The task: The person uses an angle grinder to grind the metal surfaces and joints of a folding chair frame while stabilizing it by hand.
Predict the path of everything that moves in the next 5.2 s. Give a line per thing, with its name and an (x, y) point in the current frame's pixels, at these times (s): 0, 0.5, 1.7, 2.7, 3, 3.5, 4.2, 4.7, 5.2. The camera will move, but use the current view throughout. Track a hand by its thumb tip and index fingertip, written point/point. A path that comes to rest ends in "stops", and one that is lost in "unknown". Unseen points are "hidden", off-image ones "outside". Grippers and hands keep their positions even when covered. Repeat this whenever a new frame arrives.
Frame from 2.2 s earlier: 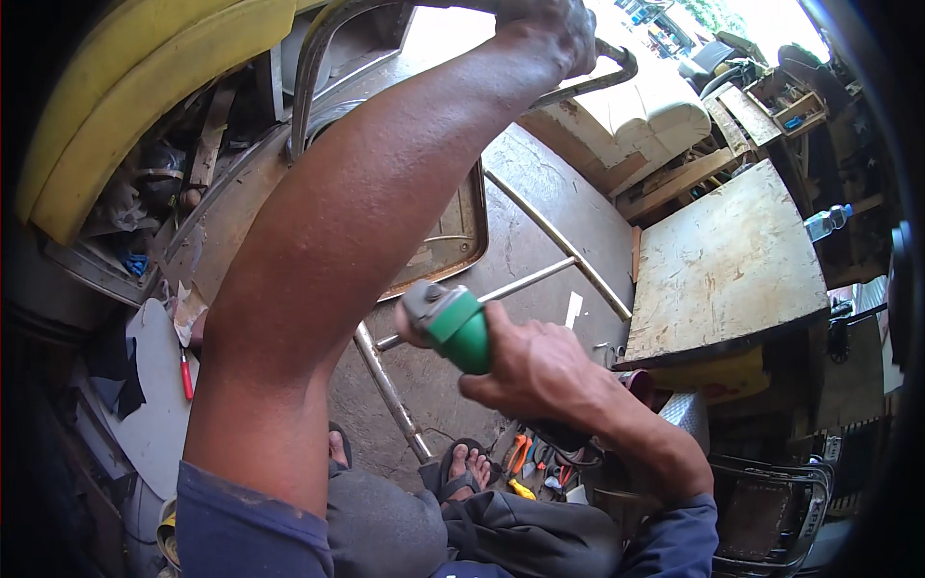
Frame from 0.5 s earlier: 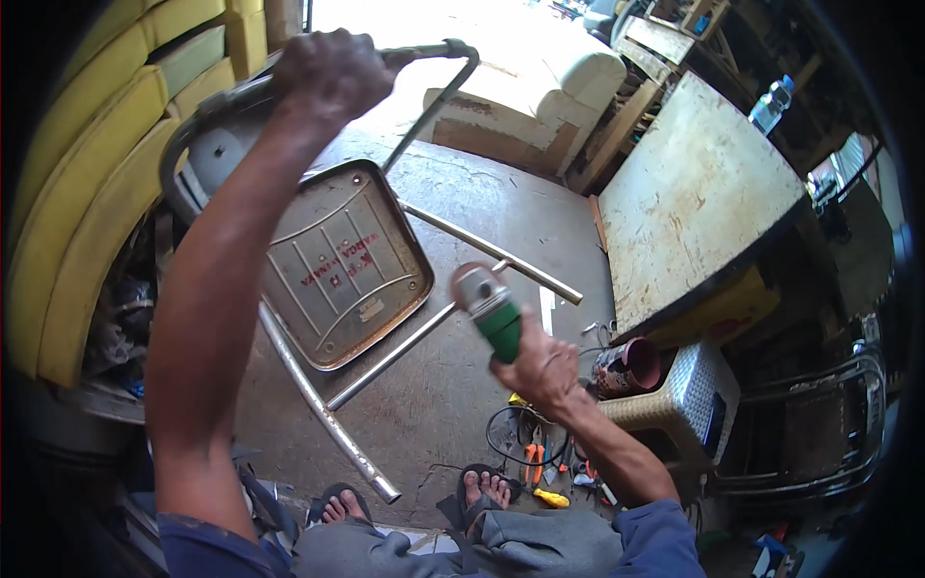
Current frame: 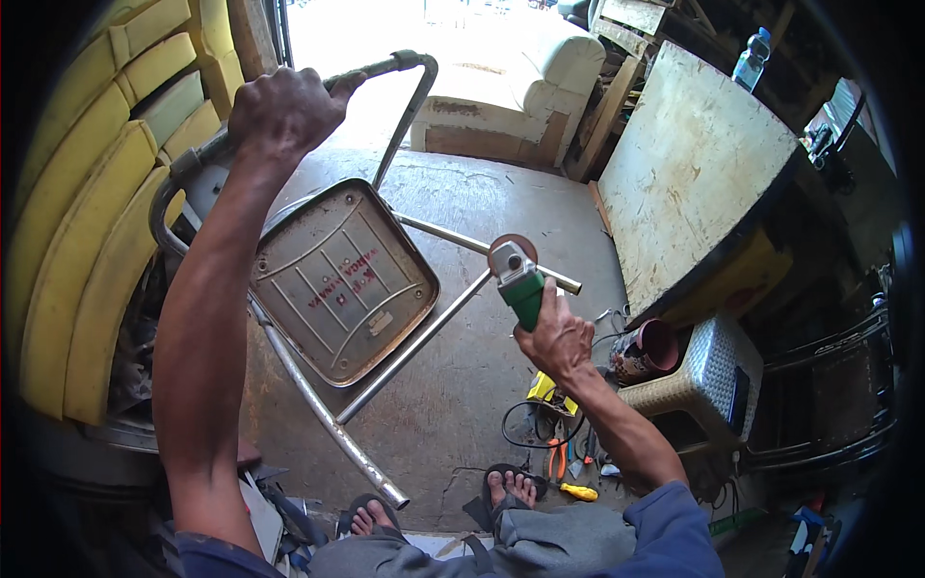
metal folding chair frame: (344, 277) (348, 277) (372, 271) stops
green angle grinder: (523, 292) (459, 372) (477, 368) (475, 345) (474, 346) (455, 385) (466, 365) (434, 419) (428, 414)
left hand: (349, 78)/(298, 105) (344, 76)/(281, 105) (333, 74)/(265, 92) (337, 64)/(269, 84) (334, 69)/(267, 91) (331, 68)/(264, 88) (337, 66)/(270, 86) (334, 65)/(265, 83) (332, 64)/(261, 83)
right hand: (523, 330)/(550, 280) (462, 404)/(486, 355) (469, 373)/(485, 349) (478, 334)/(464, 334) (480, 337)/(458, 339) (447, 391)/(450, 369) (452, 379)/(459, 363) (434, 420)/(424, 403) (428, 416)/(409, 417)

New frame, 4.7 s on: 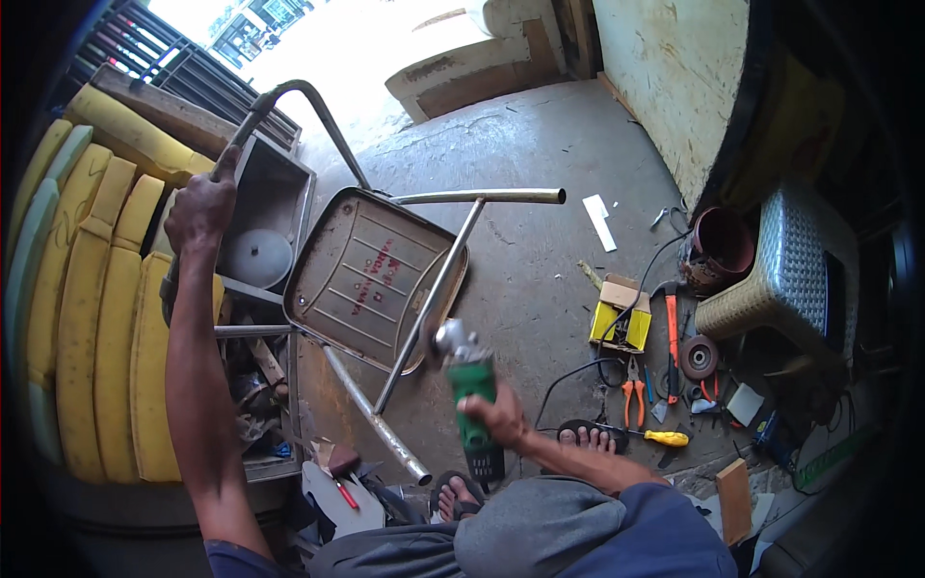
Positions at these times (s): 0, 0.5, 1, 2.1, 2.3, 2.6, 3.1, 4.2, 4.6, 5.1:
metal folding chair frame: (373, 277) (374, 274) (375, 273) (366, 279) (366, 279) (366, 280) (366, 283) (357, 286) (351, 300) (374, 305)
green angle grinder: (471, 393) (468, 388) (499, 310) (463, 438) (479, 413) (476, 423) (472, 428) (500, 394) (588, 377) (668, 265)
left hand: (231, 147)/(208, 184) (229, 148)/(205, 187) (233, 146)/(209, 183) (236, 141)/(212, 174) (237, 142)/(213, 175) (235, 146)/(210, 177) (230, 152)/(208, 181) (223, 180)/(220, 197) (213, 213)/(209, 228) (259, 176)/(261, 182)
right hand: (464, 396)/(464, 378) (464, 392)/(454, 395) (508, 299)/(481, 308) (466, 448)/(460, 428) (472, 430)/(467, 418) (474, 435)/(466, 428) (473, 435)/(463, 426) (505, 426)/(502, 378) (576, 397)/(578, 360) (642, 301)/(671, 243)

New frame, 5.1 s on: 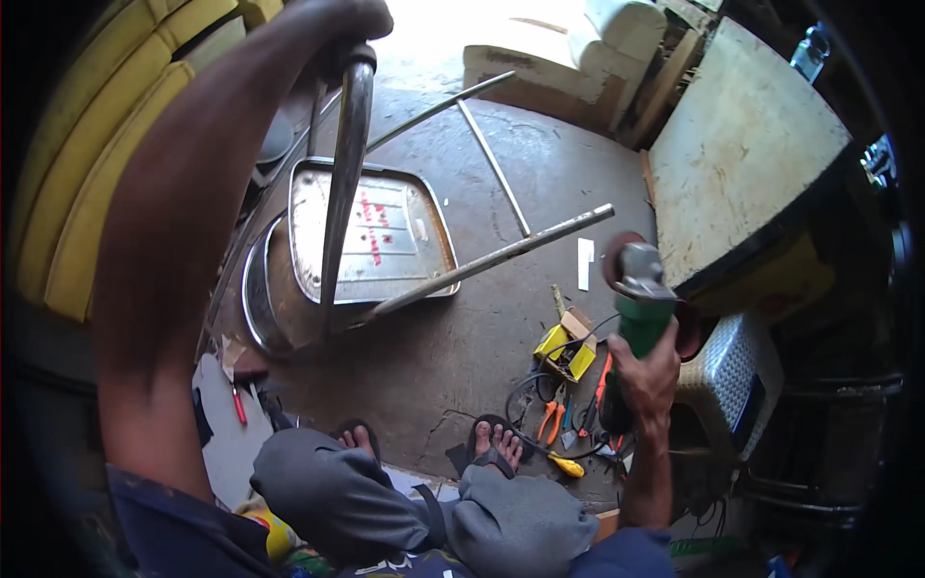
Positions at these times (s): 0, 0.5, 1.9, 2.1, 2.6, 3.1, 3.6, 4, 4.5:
metal folding chair frame: (370, 228) (332, 248) (322, 217) (310, 217) (312, 234) (294, 243) (311, 235) (311, 231) (319, 232)
green angle grinder: (642, 315) (446, 299) (545, 255) (516, 275) (382, 353) (546, 256) (559, 259) (558, 219) (616, 206)
left hand: (343, 47)/(337, 54) (389, 37)/(386, 49) outside outside outside/(432, 9) (387, 7)/(403, 19) (382, 36)/(385, 45) (373, 34)/(378, 46) (382, 15)/(397, 35)
right hand: (613, 333)/(649, 301) (450, 339)/(481, 275) (490, 251)/(507, 236) (476, 255)/(495, 238) (374, 367)/(406, 327) (528, 288)/(572, 248) (546, 295)/(589, 264) (560, 253)/(603, 217) (582, 214)/(599, 200)

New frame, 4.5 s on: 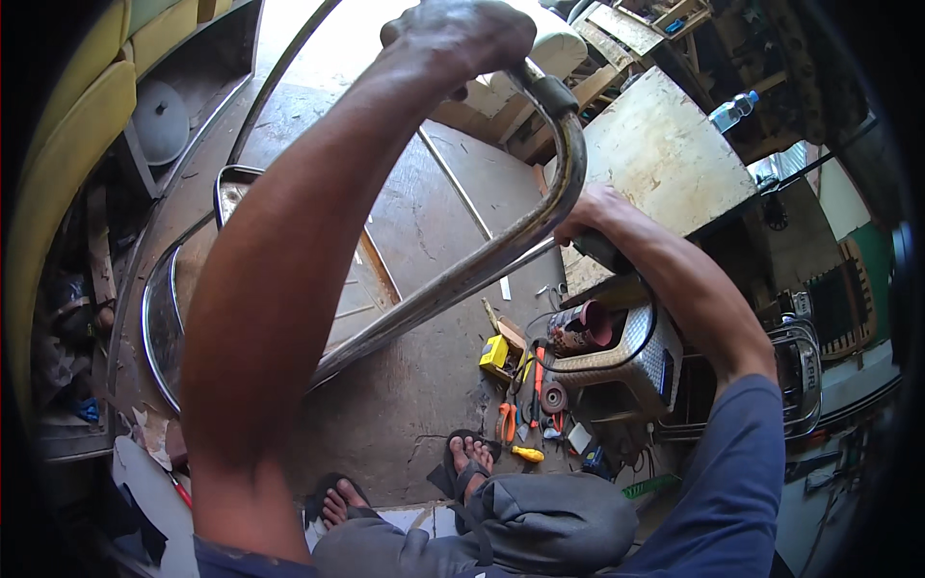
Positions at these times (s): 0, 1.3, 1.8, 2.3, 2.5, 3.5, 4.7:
metal folding chair frame: (340, 267) (371, 259) (365, 271) (384, 263) (375, 270) (508, 279) (635, 294)
green angle grinder: (581, 236) (562, 269) (507, 297) (523, 289) (497, 314) (533, 297) (568, 304)
left hand: (500, 38)/(486, 59) (446, 13)/(425, 35) (381, 10)/(357, 14) (387, 1)/(364, 18) outside/(354, 16) (542, 97)/(505, 120) (651, 344)/(642, 346)
right hand: (556, 242)/(561, 229) (544, 297)/(574, 270) (502, 318)/(526, 288) (508, 297)/(514, 291) (492, 320)/(501, 306) (536, 319)/(555, 304) (569, 327)/(584, 306)

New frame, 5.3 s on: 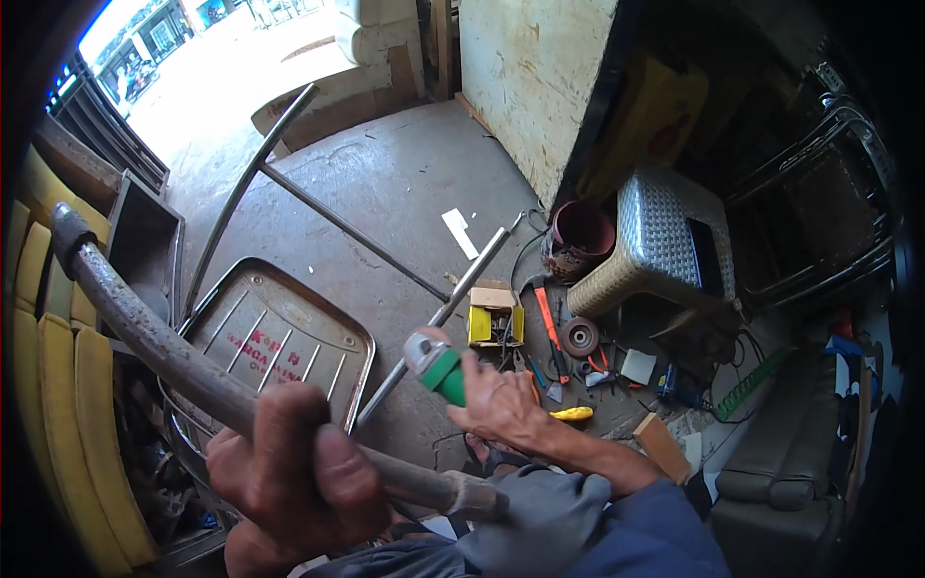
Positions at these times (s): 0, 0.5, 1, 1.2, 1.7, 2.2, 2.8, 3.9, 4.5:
metal folding chair frame: (277, 354) (231, 384) (270, 370) (273, 370) (265, 372) (279, 367) (272, 373) (290, 372) (278, 376)
green angle grinder: (448, 374) (420, 393) (388, 384) (394, 358) (376, 364) (370, 398) (378, 384) (418, 381) (470, 335)
left hand: (351, 433)/(335, 417) (531, 478)/(544, 408) (621, 451)/(638, 380) (615, 464)/(636, 388) (607, 471)/(617, 401) (643, 458)/(661, 398) (622, 474)/(632, 413) (650, 482)/(664, 431) (612, 496)/(621, 450)
right hand: (461, 403)/(482, 353) (422, 422)/(453, 369) (391, 412)/(419, 359) (392, 392)/(418, 338) (375, 393)/(408, 357) (376, 421)/(395, 370) (380, 413)/(400, 369) (418, 407)/(449, 359) (461, 369)/(504, 318)

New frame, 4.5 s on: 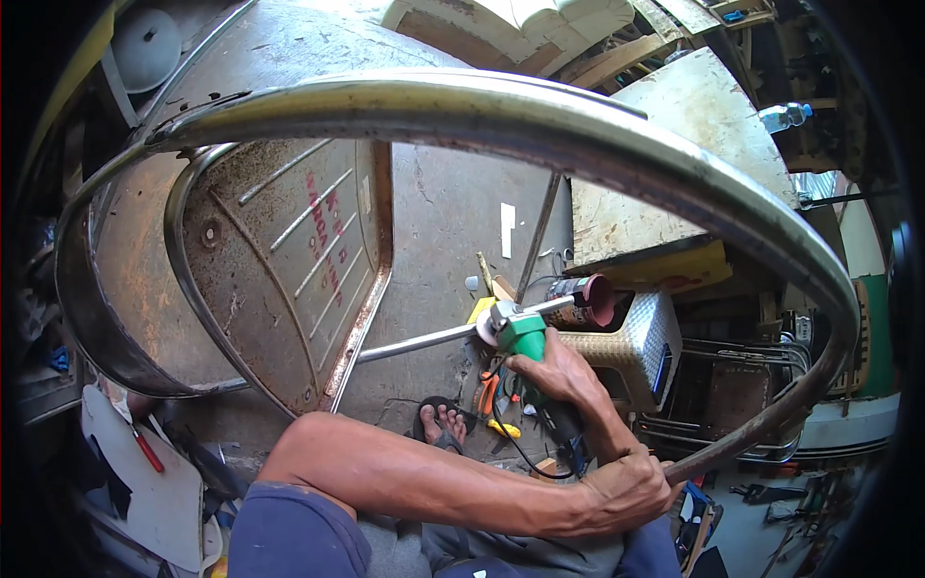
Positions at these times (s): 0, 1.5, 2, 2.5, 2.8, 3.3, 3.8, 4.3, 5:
metal folding chair frame: (293, 257) (293, 270) (292, 258) (299, 261) (290, 260) (307, 256) (288, 259) (298, 265) (345, 279)
green angle grinder: (523, 338) (520, 344) (560, 331) (581, 301) (556, 286) (583, 285) (581, 307) (592, 330) (600, 326)
left hand: (653, 489)/(666, 464) (637, 491)/(639, 474) (640, 489)/(632, 477) (642, 486)/(631, 476) (633, 487)/(622, 481) (642, 482)/(644, 470) (634, 485)/(626, 474) (628, 490)/(644, 470) (672, 448)/(677, 431)
right hand: (514, 364)/(548, 339) (511, 370)/(542, 345) (560, 359)/(585, 337) (571, 323)/(600, 304) (554, 313)/(580, 290) (568, 299)/(589, 278) (580, 330)/(604, 302) (576, 347)/(604, 326) (578, 365)/(609, 350)

